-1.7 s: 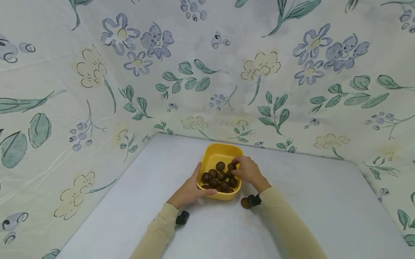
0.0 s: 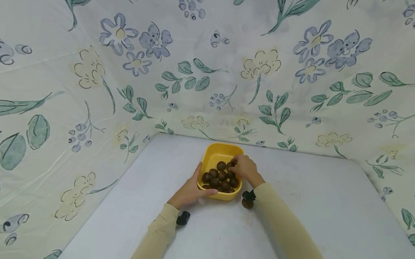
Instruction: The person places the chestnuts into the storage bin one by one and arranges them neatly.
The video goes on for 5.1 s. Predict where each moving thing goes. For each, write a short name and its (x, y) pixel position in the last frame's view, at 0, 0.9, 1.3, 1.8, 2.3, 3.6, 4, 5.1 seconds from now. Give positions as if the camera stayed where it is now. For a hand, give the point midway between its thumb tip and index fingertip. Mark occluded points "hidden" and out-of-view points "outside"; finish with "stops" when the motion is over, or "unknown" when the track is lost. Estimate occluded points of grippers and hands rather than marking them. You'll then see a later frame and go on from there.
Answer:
round brown chestnut: (247, 203) (247, 203) (247, 203) (247, 203) (247, 203) (246, 202) (247, 200) (256, 177)
right hand: (220, 166) (219, 164) (230, 156) (239, 168) (238, 184) (235, 203) (235, 199) (244, 177)

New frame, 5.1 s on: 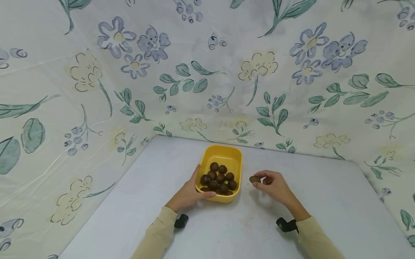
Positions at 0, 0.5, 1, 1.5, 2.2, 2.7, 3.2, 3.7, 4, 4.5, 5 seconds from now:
round brown chestnut: (255, 179) (256, 170) (249, 165) (243, 165) (237, 165) (231, 168) stops
right hand: (242, 179) (244, 170) (238, 164) (232, 164) (226, 165) (221, 167) stops

